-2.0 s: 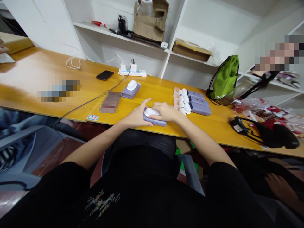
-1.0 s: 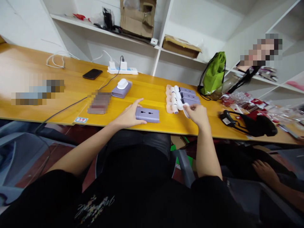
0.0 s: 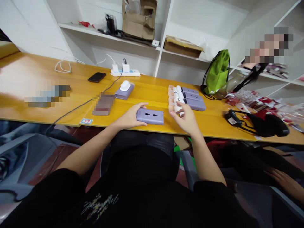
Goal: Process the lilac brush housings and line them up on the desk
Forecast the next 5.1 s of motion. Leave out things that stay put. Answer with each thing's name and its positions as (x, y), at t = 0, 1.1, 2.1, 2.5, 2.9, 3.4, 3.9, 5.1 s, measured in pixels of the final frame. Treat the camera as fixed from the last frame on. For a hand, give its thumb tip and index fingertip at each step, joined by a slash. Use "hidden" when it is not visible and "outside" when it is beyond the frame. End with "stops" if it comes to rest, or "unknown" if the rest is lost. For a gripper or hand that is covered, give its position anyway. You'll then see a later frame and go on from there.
lilac brush housing: (150, 117) (147, 110) (145, 110) (144, 110) (140, 109) (137, 109) (139, 112) (194, 115)
lilac end cap with clear insert: (161, 118) (160, 110) (162, 111) (164, 112) (170, 115) (188, 116) (212, 119) (226, 122)
left hand: (147, 125)/(148, 104) (149, 112)/(152, 103) (146, 114)/(149, 106) (146, 113)/(150, 105) (142, 111)/(145, 103) (141, 107)/(142, 104) (144, 110)/(143, 103) (197, 121)/(201, 112)
right hand: (169, 113)/(174, 103) (158, 113)/(156, 106) (161, 116)/(158, 107) (162, 116)/(162, 107) (169, 118)/(170, 109) (189, 117)/(191, 110) (211, 118)/(214, 115) (227, 119)/(230, 119)

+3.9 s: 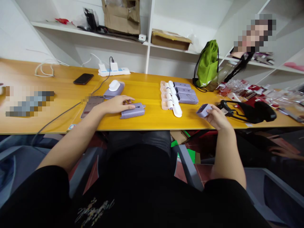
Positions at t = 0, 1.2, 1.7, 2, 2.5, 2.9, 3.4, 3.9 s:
lilac brush housing: (133, 111) (191, 109) stops
lilac end cap with clear insert: (204, 111) (221, 113) (216, 113) (211, 112) (205, 110) stops
left hand: (136, 109)/(135, 101) (191, 114)/(194, 105) (188, 110)/(190, 99) (155, 107)/(157, 101) (140, 115)/(141, 111) (139, 116)/(140, 112) (133, 117)/(134, 112) (124, 97)/(114, 84)
right hand: (203, 110)/(206, 106) (219, 109)/(222, 109) (214, 109)/(219, 110) (211, 109)/(215, 108) (206, 107)/(207, 108) (206, 108)/(207, 107) (209, 106)/(210, 107) (210, 106)/(209, 104)

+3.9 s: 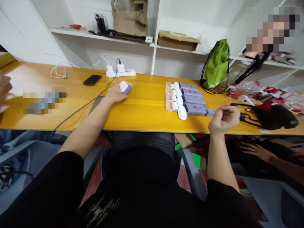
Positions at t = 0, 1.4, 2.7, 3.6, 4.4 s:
lilac housing with white brush: (124, 89) (147, 110) (142, 109) stops
left hand: (130, 98)/(120, 85) (146, 119)/(142, 106) unknown
right hand: (219, 110)/(217, 108) (150, 110)/(151, 111) (137, 107)/(135, 104) (141, 110)/(141, 105) (146, 118)/(150, 102)

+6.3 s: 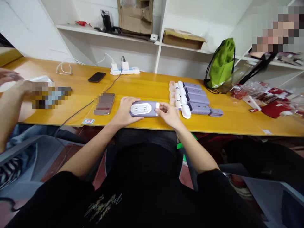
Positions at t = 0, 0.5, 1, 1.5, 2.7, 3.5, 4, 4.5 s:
small white roller head: (158, 108) (156, 111) (157, 110) (166, 104) (181, 116) stops
left hand: (143, 118)/(140, 100) (156, 113)/(159, 109) (155, 113)/(156, 108) (158, 106)/(159, 103) (136, 121)/(135, 98) (138, 118)/(135, 100) (141, 122)/(138, 99) (144, 122)/(139, 100)
right hand: (152, 109)/(154, 106) (150, 113)/(155, 108) (152, 113)/(156, 108) (164, 106)/(166, 97) (182, 121)/(181, 115) (188, 119)/(186, 114) (160, 113)/(158, 103) (141, 114)/(143, 111)

